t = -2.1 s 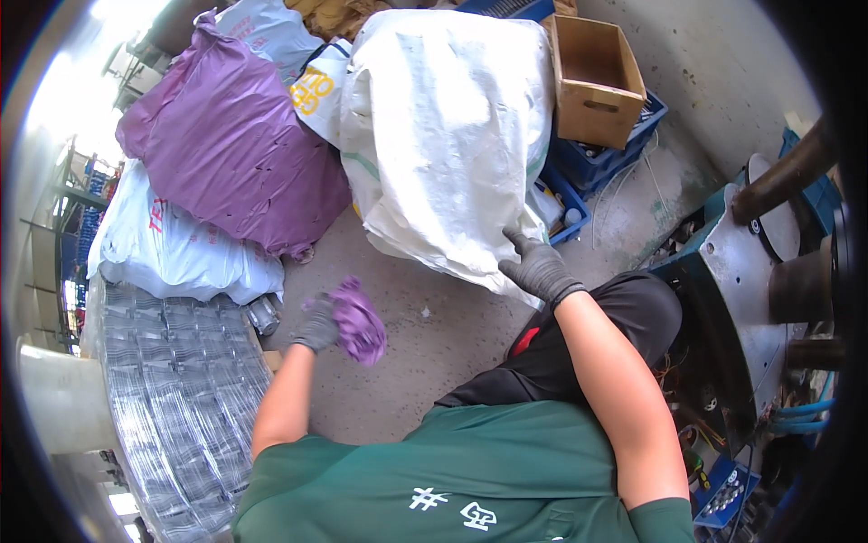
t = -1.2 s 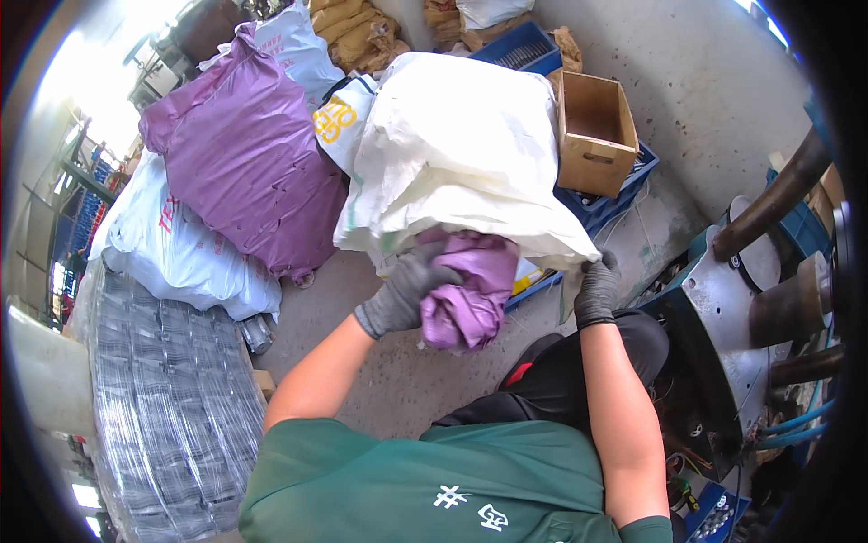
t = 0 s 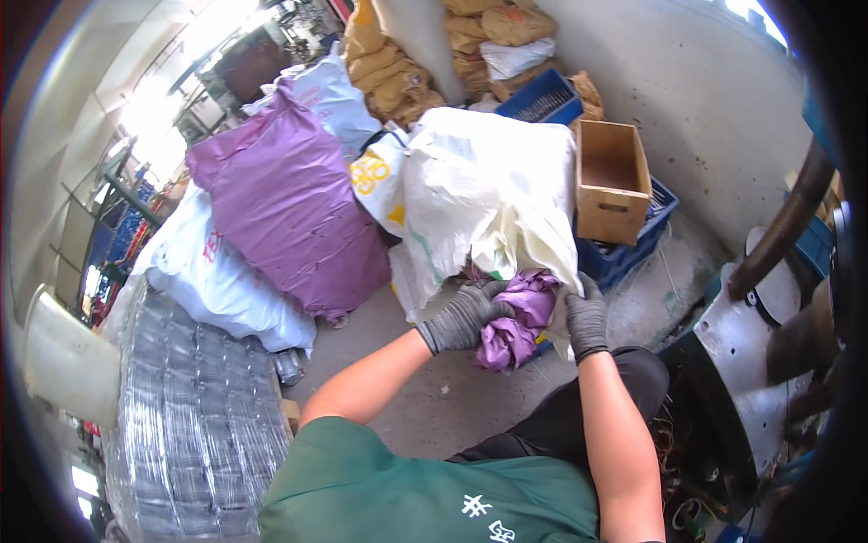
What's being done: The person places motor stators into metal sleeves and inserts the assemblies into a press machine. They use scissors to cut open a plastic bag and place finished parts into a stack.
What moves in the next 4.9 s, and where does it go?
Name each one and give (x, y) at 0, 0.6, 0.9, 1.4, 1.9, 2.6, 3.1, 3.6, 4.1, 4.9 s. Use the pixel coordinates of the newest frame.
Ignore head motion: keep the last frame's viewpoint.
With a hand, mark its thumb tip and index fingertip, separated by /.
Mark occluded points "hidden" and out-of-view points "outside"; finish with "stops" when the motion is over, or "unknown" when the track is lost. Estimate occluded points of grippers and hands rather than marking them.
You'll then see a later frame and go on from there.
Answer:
white woven sack: (488, 197) (498, 214) (495, 204) (474, 198) (491, 214) (491, 223) stops
left hand: (491, 328)/(507, 311) (515, 214)/(509, 192) (498, 212)/(493, 191) (449, 199)/(446, 181) (477, 327)/(480, 305) (310, 195)/(299, 186) (240, 191)/(217, 186) (233, 188)/(215, 179) (231, 202)/(217, 190) (273, 170)/(264, 173)
right hand: (553, 293)/(565, 271) (570, 314)/(545, 288) (570, 314)/(541, 288) (548, 307)/(534, 266) (537, 310)/(531, 295) (572, 276)/(574, 273) (730, 399)/(739, 388) (737, 458)/(739, 457) (715, 472)/(716, 468) (680, 485)/(679, 477)

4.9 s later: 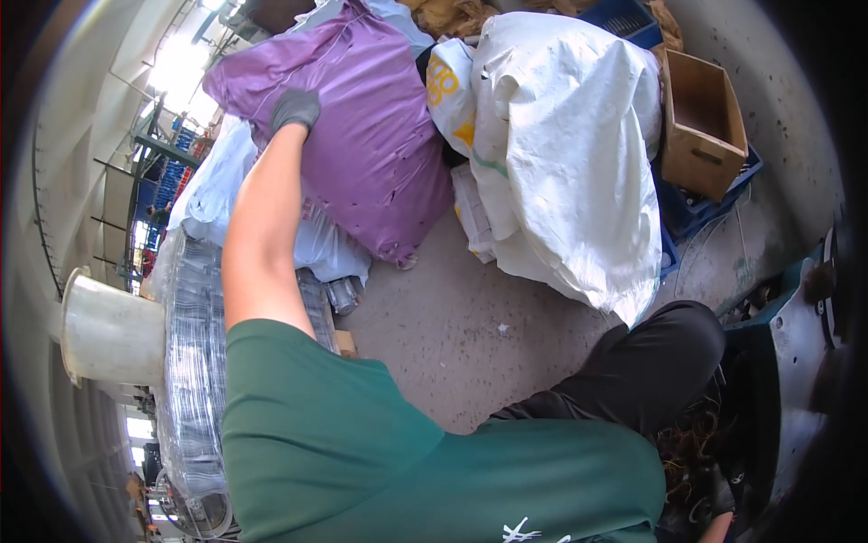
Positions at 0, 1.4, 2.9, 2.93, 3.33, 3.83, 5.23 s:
large full purple sack: (353, 129) (322, 180) (388, 197) (403, 200) hidden hidden (336, 197)
left hand: (311, 93)/(301, 98) (277, 140)/(278, 137) (317, 109)/(292, 101) (327, 106)/(302, 97) (537, 95)/(519, 68) (611, 102)/(599, 76) (305, 98)/(301, 101)
right hand: (707, 476)/(708, 466) (696, 469)/(696, 460) (668, 541)/(672, 537) outside/(677, 542) outside outside outside

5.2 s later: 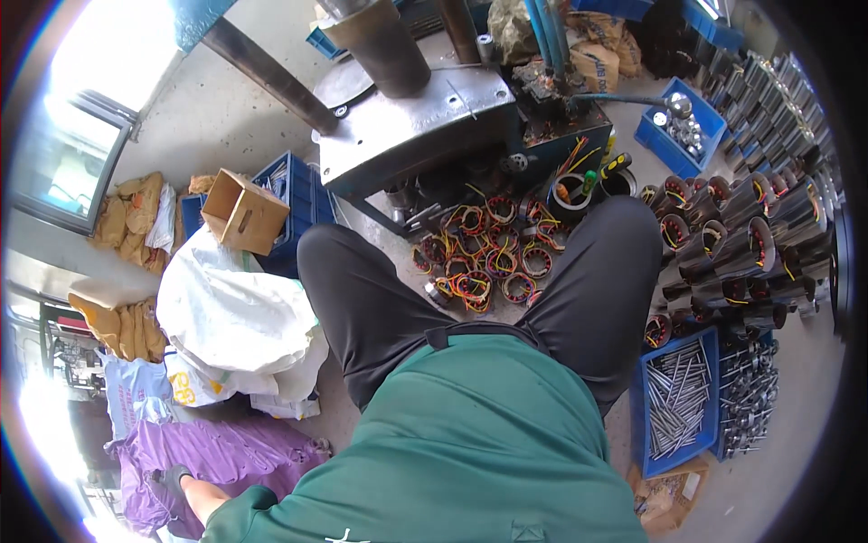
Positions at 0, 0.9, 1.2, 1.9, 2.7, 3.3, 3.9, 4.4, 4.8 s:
large full purple sack: (217, 468) (229, 457) (197, 440) (168, 479) (175, 486) (177, 503) (176, 499) (175, 494) (177, 485)
scissors: hidden (741, 290) (384, 156) (195, 378) (163, 447) (164, 450) (176, 463) (185, 482) (223, 409)
left hand: (155, 440)/(156, 446) (175, 474)/(180, 479) (180, 442)/(181, 447) (154, 486)/(153, 504) (174, 495)/(168, 493) (170, 496)/(167, 488) (169, 493)/(167, 486) (165, 490)/(165, 488) (153, 497)/(155, 496)
right hand: (657, 469)/(661, 467) (695, 374)/(703, 285) (426, 248)/(379, 173) (210, 381)/(193, 371) (164, 437)/(160, 437) (163, 440)/(160, 434) (184, 461)/(177, 455) (188, 482)/(185, 470) (229, 407)/(220, 399)

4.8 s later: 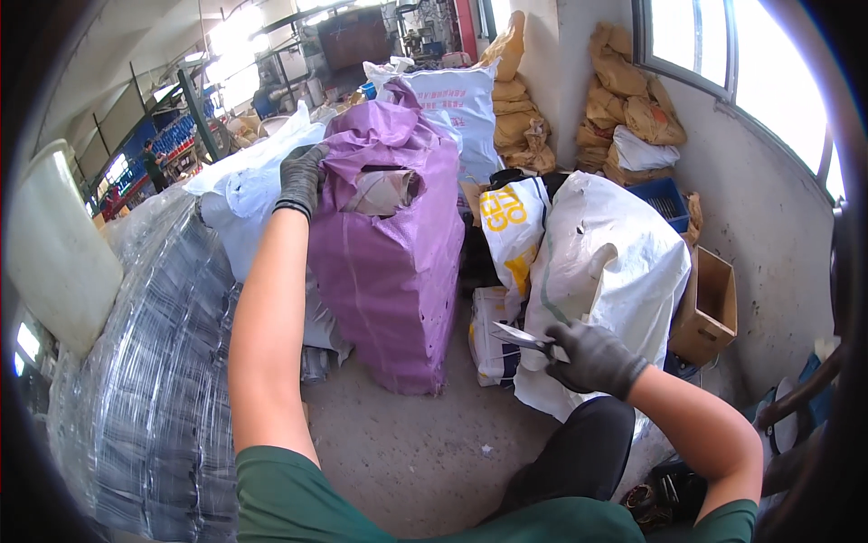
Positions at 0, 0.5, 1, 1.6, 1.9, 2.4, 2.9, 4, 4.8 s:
large full purple sack: (389, 244) (403, 247) (433, 259) stops
scissors: (540, 345) (702, 449) (696, 519) outside hidden hidden hidden hidden hidden
patterned mauve wrapper: (381, 191) (405, 178) (372, 125) (756, 496) outside outside outside (740, 436) hidden
shiny metal sleeve: hidden hidden (368, 125) (752, 488) (695, 542) (680, 541) outside outside outside
left hand: (325, 147)/(326, 149) (401, 190)/(391, 173) (331, 67)/(339, 73) (780, 450)/(780, 449) (718, 529)/(720, 528) (703, 527)/(704, 531) (725, 529)/(725, 527) (734, 426)/(736, 406) (610, 296)/(606, 275)
right hand: (550, 363)/(553, 338) (688, 465)/(695, 446) (686, 528)/(694, 512) outside unknown

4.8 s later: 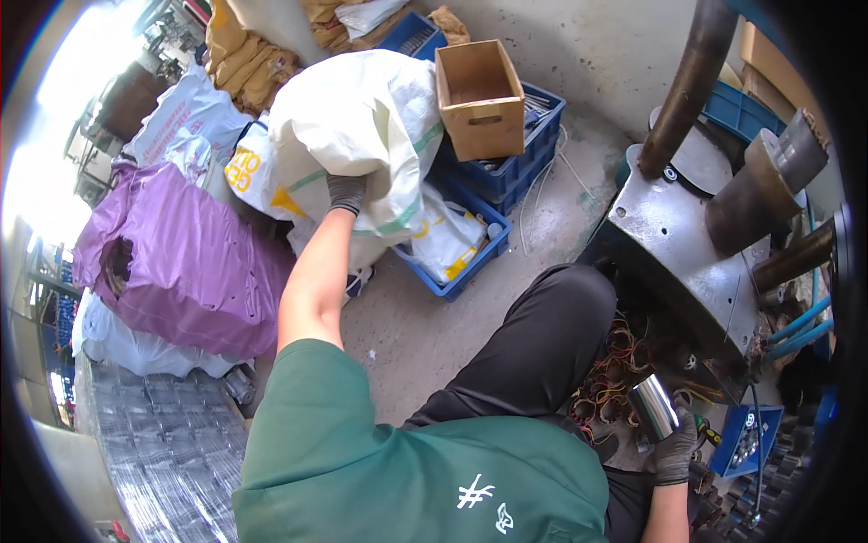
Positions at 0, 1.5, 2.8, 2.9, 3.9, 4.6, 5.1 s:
white woven sack: (355, 143) (407, 167) (459, 140) stops
shiny metal sleeve: (654, 407) (684, 406) (702, 282) (698, 272) (762, 74) (775, 72) hidden
press lever with ball knob: (759, 448) (759, 448) (758, 451) (773, 426) (781, 410) stops
left hand: (369, 160)/(356, 147) (404, 228)/(394, 208) (694, 257)/(708, 270) (689, 246)/(703, 261) (771, 82)/(756, 81) unknown
right hand: (683, 412)/(679, 402) (702, 412)/(698, 402) (746, 503)/(762, 504) unknown

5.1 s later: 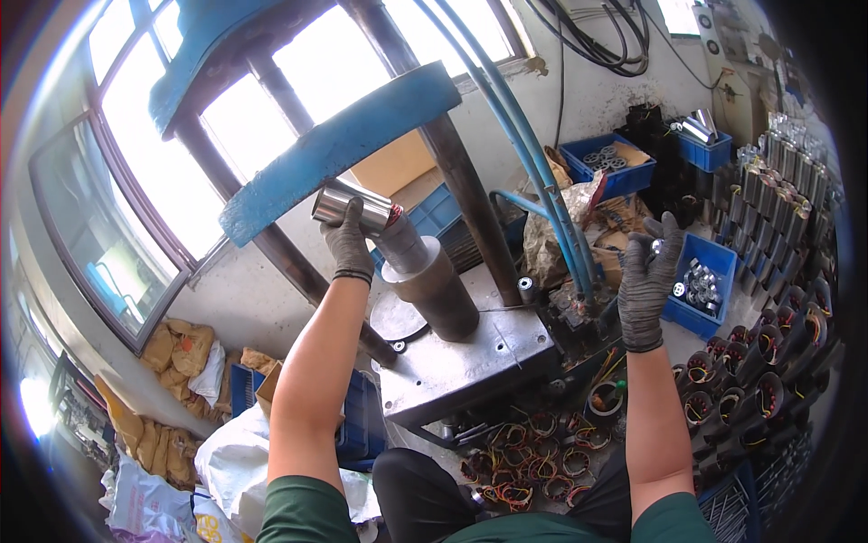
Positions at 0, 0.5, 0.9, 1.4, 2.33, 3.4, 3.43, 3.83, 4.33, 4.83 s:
shiny metal sleeve: (353, 208) (373, 194) (375, 194) (386, 192) (392, 186) (392, 188) (395, 187) (391, 187) (393, 194) (396, 193)
press lever with ball knob: (613, 301) (621, 298) (637, 303) (627, 328) (637, 355) (629, 296) (632, 295) (639, 357) (639, 361) (633, 285)
left hand: (357, 199)/(339, 206) (385, 188)/(359, 187) (389, 191)/(361, 188) (409, 226)/(390, 216) (421, 222)/(394, 214) (421, 225)/(393, 210) (423, 223)/(395, 208) (421, 220)/(392, 206) (427, 227)/(391, 209) (428, 227)/(393, 206)
right hand: (638, 241)/(664, 213) (651, 239)/(656, 220) (662, 245)/(659, 231) (653, 342)/(647, 305) (654, 423)/(662, 418) (631, 234)/(621, 217) (634, 227)/(624, 210) (654, 423)/(649, 403) (651, 426)/(659, 418) (628, 203)/(622, 187)

